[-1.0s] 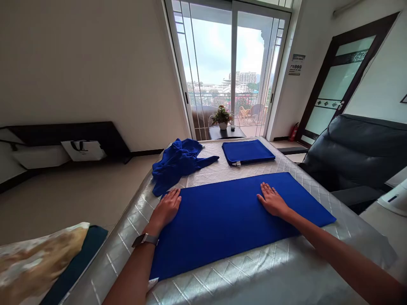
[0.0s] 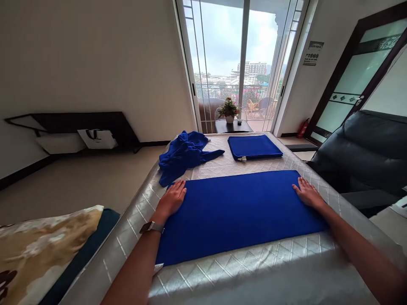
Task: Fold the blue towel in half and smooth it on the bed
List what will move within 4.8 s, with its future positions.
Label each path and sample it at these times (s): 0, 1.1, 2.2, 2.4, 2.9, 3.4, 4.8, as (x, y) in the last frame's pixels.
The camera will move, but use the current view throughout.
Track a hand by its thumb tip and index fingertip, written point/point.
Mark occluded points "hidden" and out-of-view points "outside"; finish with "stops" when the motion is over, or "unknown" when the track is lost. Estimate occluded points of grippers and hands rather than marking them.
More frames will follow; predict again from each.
left hand: (185, 189)/(186, 182) (186, 189)/(186, 181) (185, 189)/(185, 181) (185, 189)/(185, 181) (187, 189)/(185, 180) (186, 190)/(185, 181) (176, 189)/(175, 183)
right hand: (294, 186)/(300, 179) (217, 225)/(222, 205) (308, 200)/(310, 191) (307, 200)/(310, 191) (259, 193)/(260, 182) (229, 192)/(232, 181) (296, 172)/(294, 169)

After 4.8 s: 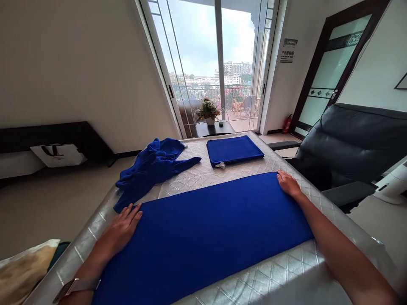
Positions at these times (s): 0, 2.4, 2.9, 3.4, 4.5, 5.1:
blue towel: (213, 239) hidden hidden (191, 254) (152, 272) (126, 301)

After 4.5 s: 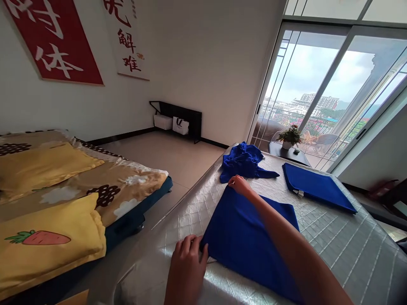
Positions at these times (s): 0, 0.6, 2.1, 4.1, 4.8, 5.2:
blue towel: (248, 237) (276, 232) (347, 243) outside (294, 228) (291, 235)
left hand: (205, 244)/(205, 238) (236, 217)/(229, 206) (364, 226)/(352, 221) (309, 196)/(287, 190) (275, 240)/(267, 240) (260, 249)/(257, 248)
right hand: (230, 185)/(228, 185) (333, 190)/(322, 186) (365, 185)/(363, 172) outside (389, 296)/(370, 284) outside/(362, 303)

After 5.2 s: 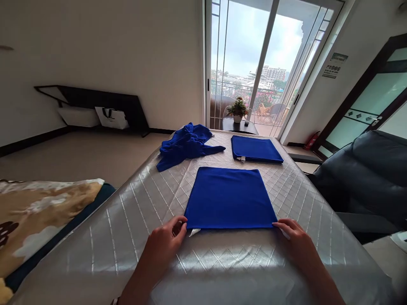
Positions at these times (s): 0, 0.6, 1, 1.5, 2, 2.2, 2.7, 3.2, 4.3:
left hand: (186, 223)/(188, 223) (183, 228)/(185, 229) (182, 228)/(185, 229) (205, 220)/(208, 218) (259, 217)/(254, 199) (228, 215)/(223, 197) (202, 218)/(195, 199) (215, 205)/(205, 191) (206, 182)/(196, 174)
right hand: (280, 229)/(272, 225) (275, 233)/(272, 233) (256, 214)/(258, 201) (256, 216)/(259, 202) (259, 218)/(259, 204) (259, 218)/(260, 203) (256, 208)/(257, 197) (249, 191)/(254, 182) (251, 192)/(256, 183)

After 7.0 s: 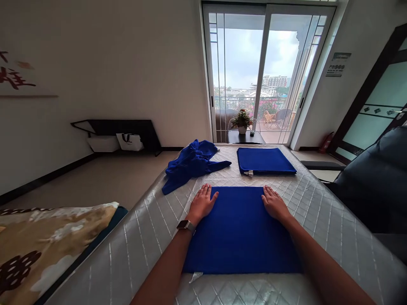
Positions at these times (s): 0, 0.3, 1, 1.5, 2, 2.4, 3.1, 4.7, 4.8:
left hand: (218, 193)/(211, 185) (218, 193)/(210, 185) (217, 193)/(211, 185) (216, 193)/(209, 185) (215, 191)/(207, 184) (267, 195)/(261, 186) (224, 194)/(220, 185) (218, 193)/(211, 185) (217, 193)/(211, 185)

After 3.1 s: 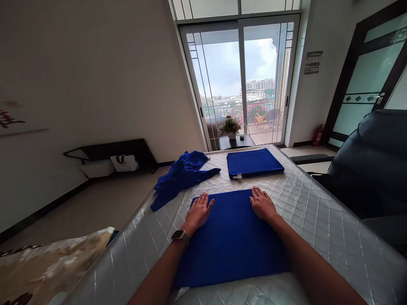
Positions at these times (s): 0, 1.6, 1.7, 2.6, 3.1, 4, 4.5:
left hand: (214, 202)/(211, 194) (208, 202)/(201, 195) (207, 203)/(202, 195) (261, 208)/(258, 197) (224, 213)/(220, 202) (207, 219)/(199, 207) (206, 220)/(198, 207)
right hand: (251, 197)/(253, 188) (250, 204)/(253, 193) (249, 206)/(253, 195) (250, 209)/(250, 195) (251, 205)/(252, 194) (252, 206)/(255, 195) (255, 215)/(258, 203)

